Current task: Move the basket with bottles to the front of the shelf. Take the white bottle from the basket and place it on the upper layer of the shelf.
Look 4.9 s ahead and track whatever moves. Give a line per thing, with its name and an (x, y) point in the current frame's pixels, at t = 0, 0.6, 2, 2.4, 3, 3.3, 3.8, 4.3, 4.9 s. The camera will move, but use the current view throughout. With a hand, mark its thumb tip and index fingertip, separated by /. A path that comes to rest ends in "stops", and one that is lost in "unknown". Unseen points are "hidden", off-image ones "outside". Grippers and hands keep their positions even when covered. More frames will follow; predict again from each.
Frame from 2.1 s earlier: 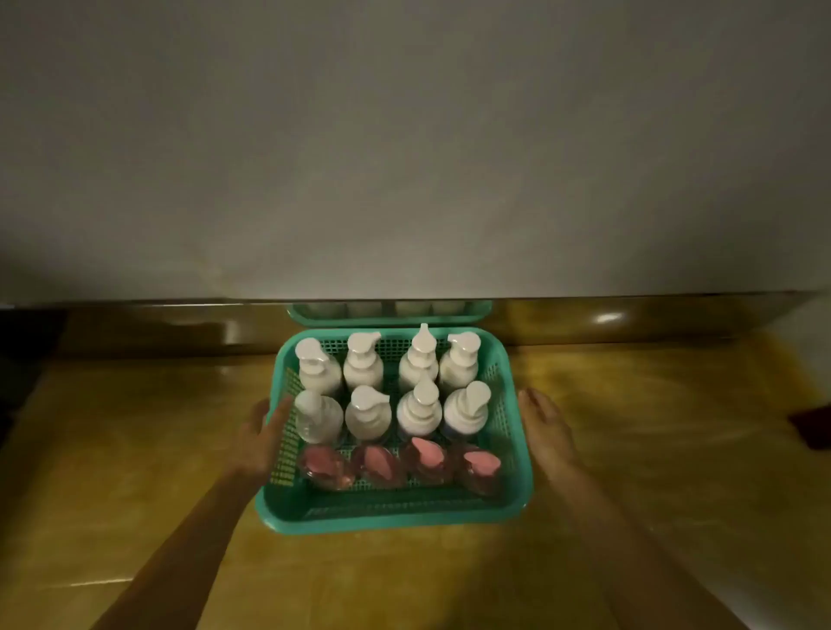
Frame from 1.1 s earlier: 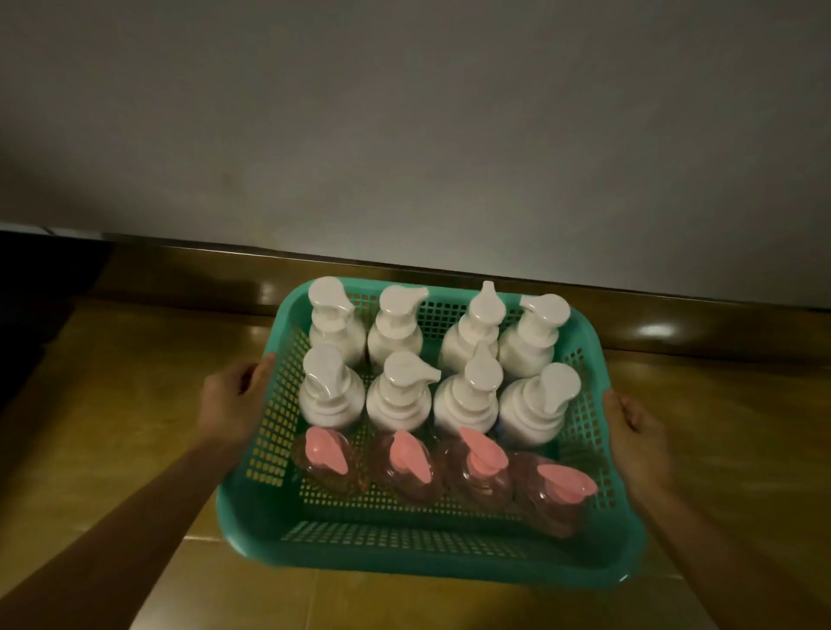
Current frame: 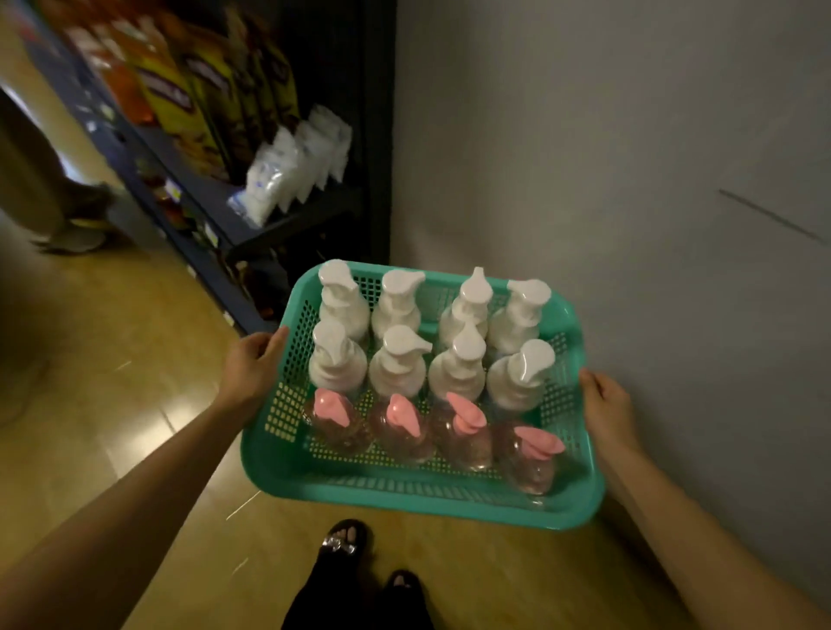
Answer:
green plastic basket: (425, 400) (22, 546) hidden hidden hidden outside outside outside outside
tall white pump bottle: (343, 304) outside hidden hidden hidden outside outside outside outside
tall white pump bottle: (396, 308) outside hidden hidden hidden outside outside outside outside
tall white pump bottle: (466, 309) outside hidden hidden hidden hidden outside outside outside
tall white pump bottle: (517, 318) outside hidden hidden hidden hidden outside outside outside
white pump bottle with blue label: (336, 359) outside hidden hidden outside outside outside outside outside
white pump bottle with blue label: (397, 364) outside hidden hidden hidden outside outside outside outside
white pump bottle with blue label: (457, 365) (19, 472) hidden hidden hidden outside outside outside outside
white pump bottle with blue label: (519, 377) (80, 430) hidden hidden hidden hidden outside outside outside
clear pink pump bottle: (339, 420) outside hidden hidden hidden outside outside outside outside
clear pink pump bottle: (404, 427) (25, 593) hidden hidden hidden outside outside outside outside
left hand: (285, 326)/(289, 357) outside unknown
right hand: (581, 372)/(563, 382) (194, 347)/(206, 370) unknown

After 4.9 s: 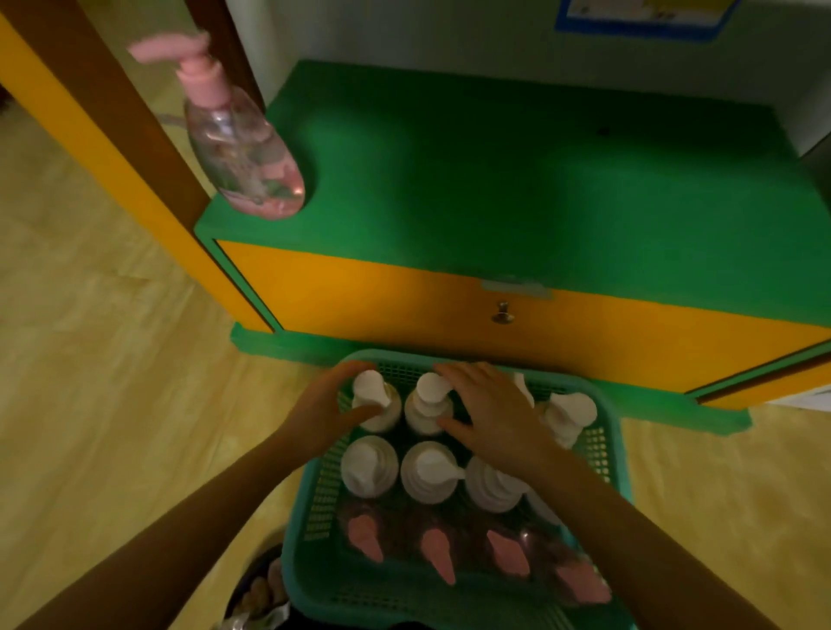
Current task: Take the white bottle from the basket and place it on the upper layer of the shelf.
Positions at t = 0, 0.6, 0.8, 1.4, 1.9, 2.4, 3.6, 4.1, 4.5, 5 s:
tall white pump bottle: (375, 403) (377, 378) (358, 343) outside hidden hidden hidden hidden hidden hidden
tall white pump bottle: (430, 404) (441, 384) (448, 348) outside hidden hidden hidden hidden hidden hidden
left hand: (381, 403)/(372, 358) (380, 366)/(374, 331) (361, 308)/(357, 258) unknown
right hand: (434, 409)/(432, 361) (424, 367)/(428, 325) (435, 302)/(450, 247) unknown

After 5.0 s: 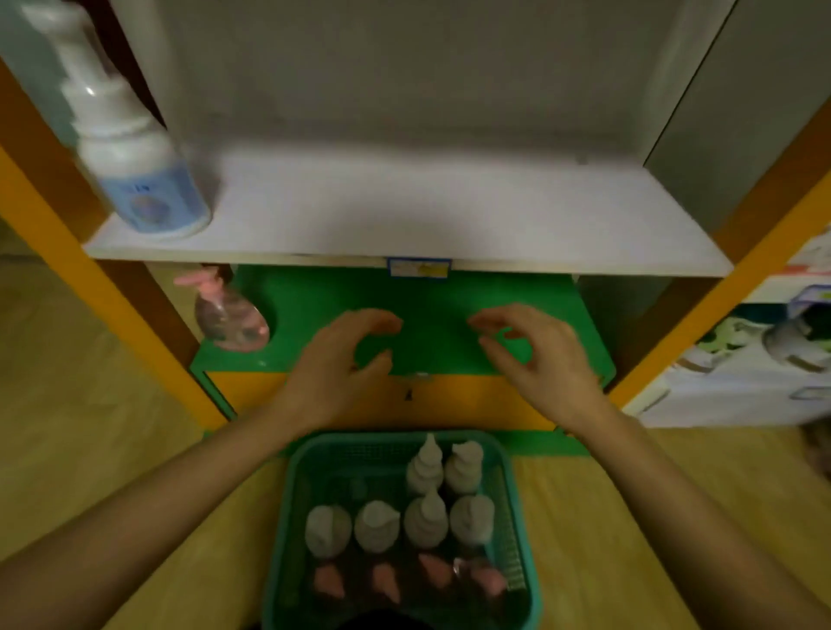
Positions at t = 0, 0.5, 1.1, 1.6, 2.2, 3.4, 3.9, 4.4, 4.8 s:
tall white pump bottle: (425, 466) (427, 464) (431, 431) (455, 341) outside outside hidden outside outside
tall white pump bottle: (464, 466) (464, 467) (475, 443) (557, 315) hidden outside stops
left hand: (388, 351)/(398, 321) (430, 478)/(419, 441) (442, 422)/(445, 393) (470, 290)/(477, 252) outside outside unknown
right hand: (483, 337)/(468, 319) (461, 477)/(472, 446) (476, 427)/(484, 405) (577, 234)/(563, 214) unknown

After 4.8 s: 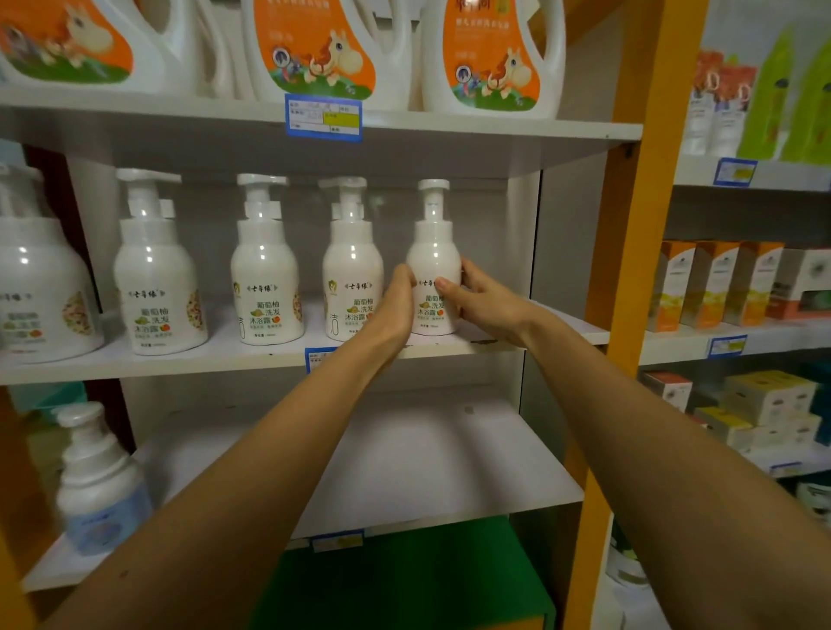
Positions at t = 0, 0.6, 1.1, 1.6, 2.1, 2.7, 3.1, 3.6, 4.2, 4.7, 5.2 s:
white pump bottle with blue label: outside outside outside outside outside outside outside outside (250, 600) (293, 466) (307, 455)
white pump bottle with blue label: outside outside outside outside outside (280, 520) (240, 461) (214, 469) (204, 465) stops
left hand: (412, 279)/(441, 302) (391, 373)/(406, 365) outside outside outside (209, 599)/(216, 556) (211, 617)/(217, 568) (203, 612)/(207, 562) (230, 549)/(252, 504) (221, 472)/(256, 462) (260, 475)/(269, 478)
right hand: (433, 284)/(436, 259) (425, 367)/(413, 364) outside outside outside (245, 458)/(253, 439) (202, 416)/(214, 393) (169, 429)/(188, 403) outside/(234, 574) (262, 513)/(278, 453) (281, 488)/(297, 441)

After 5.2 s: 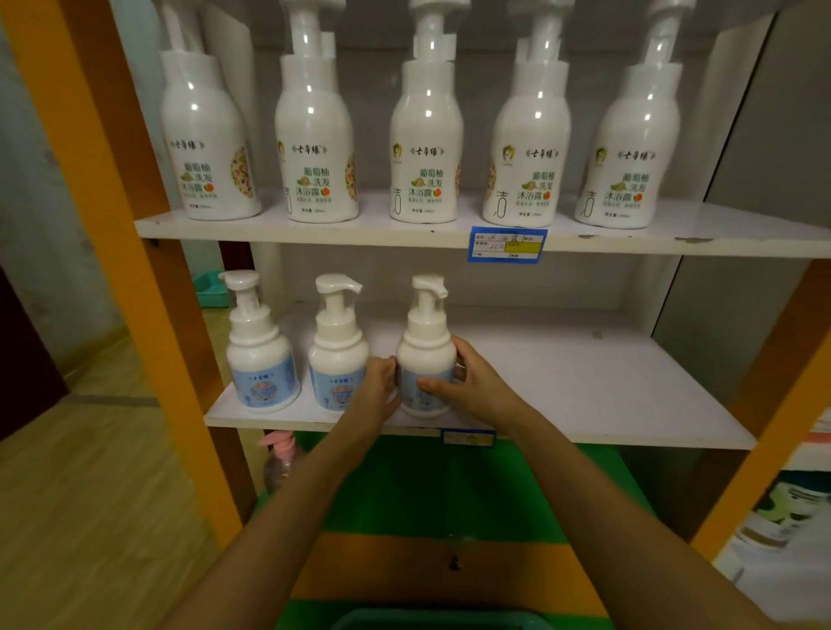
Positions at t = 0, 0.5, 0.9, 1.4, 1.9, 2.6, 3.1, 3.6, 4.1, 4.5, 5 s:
white pump bottle with blue label: outside outside outside outside outside (464, 533) (448, 472) (454, 438) (555, 431) (611, 364) (598, 359)
white pump bottle with blue label: outside outside outside outside outside (550, 504) (513, 358) (505, 359) stops
left hand: (396, 362)/(405, 366) (409, 396)/(403, 364) (470, 590)/(471, 555) outside outside (476, 492)/(475, 457) (462, 407)/(465, 378) (473, 385)/(473, 362) (584, 369)/(577, 355) (567, 342)/(585, 359) (563, 338)/(576, 347)
right hand: (418, 377)/(429, 336) (445, 389)/(471, 336) (537, 568)/(518, 549) outside outside (555, 468)/(554, 422) (511, 310)/(523, 283) (513, 325)/(530, 290) (550, 480)/(560, 400) (602, 393)/(619, 343) (587, 385)/(603, 342)

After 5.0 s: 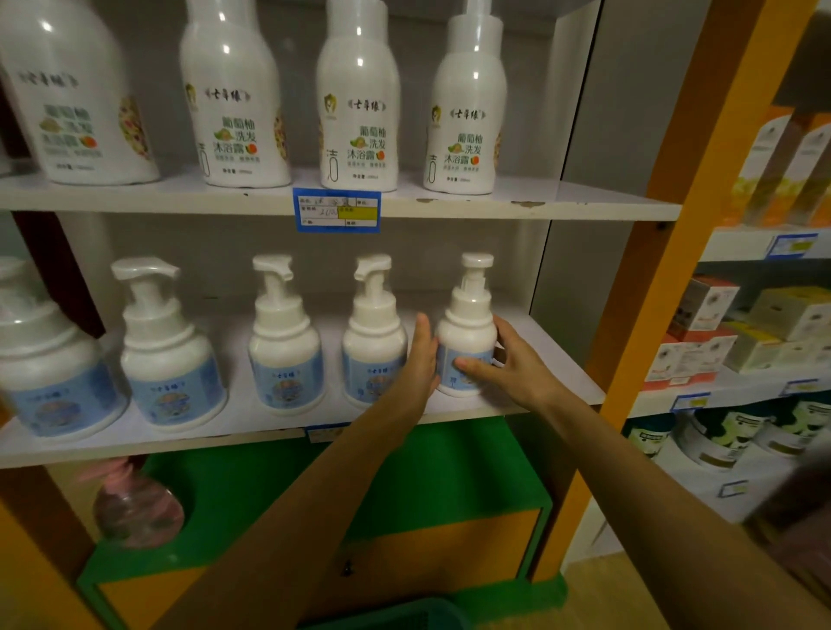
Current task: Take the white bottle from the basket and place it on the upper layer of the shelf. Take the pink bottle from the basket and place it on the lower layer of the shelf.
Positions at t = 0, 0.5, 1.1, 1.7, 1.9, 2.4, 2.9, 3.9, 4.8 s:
clear pink pump bottle: outside outside outside outside outside outside outside (251, 560) (321, 486)
clear pink pump bottle: outside outside outside outside outside outside (205, 552) (190, 497) (190, 497)
left hand: (425, 314)/(445, 324) (388, 441)/(401, 434) outside outside outside outside (65, 618)/(93, 571) (249, 520)/(263, 493) (308, 509)/(313, 469)
right hand: (455, 360)/(470, 316) (431, 456)/(427, 437) outside outside outside (303, 623)/(307, 602) (210, 485)/(214, 467) (267, 570)/(258, 513) (319, 502)/(324, 453)

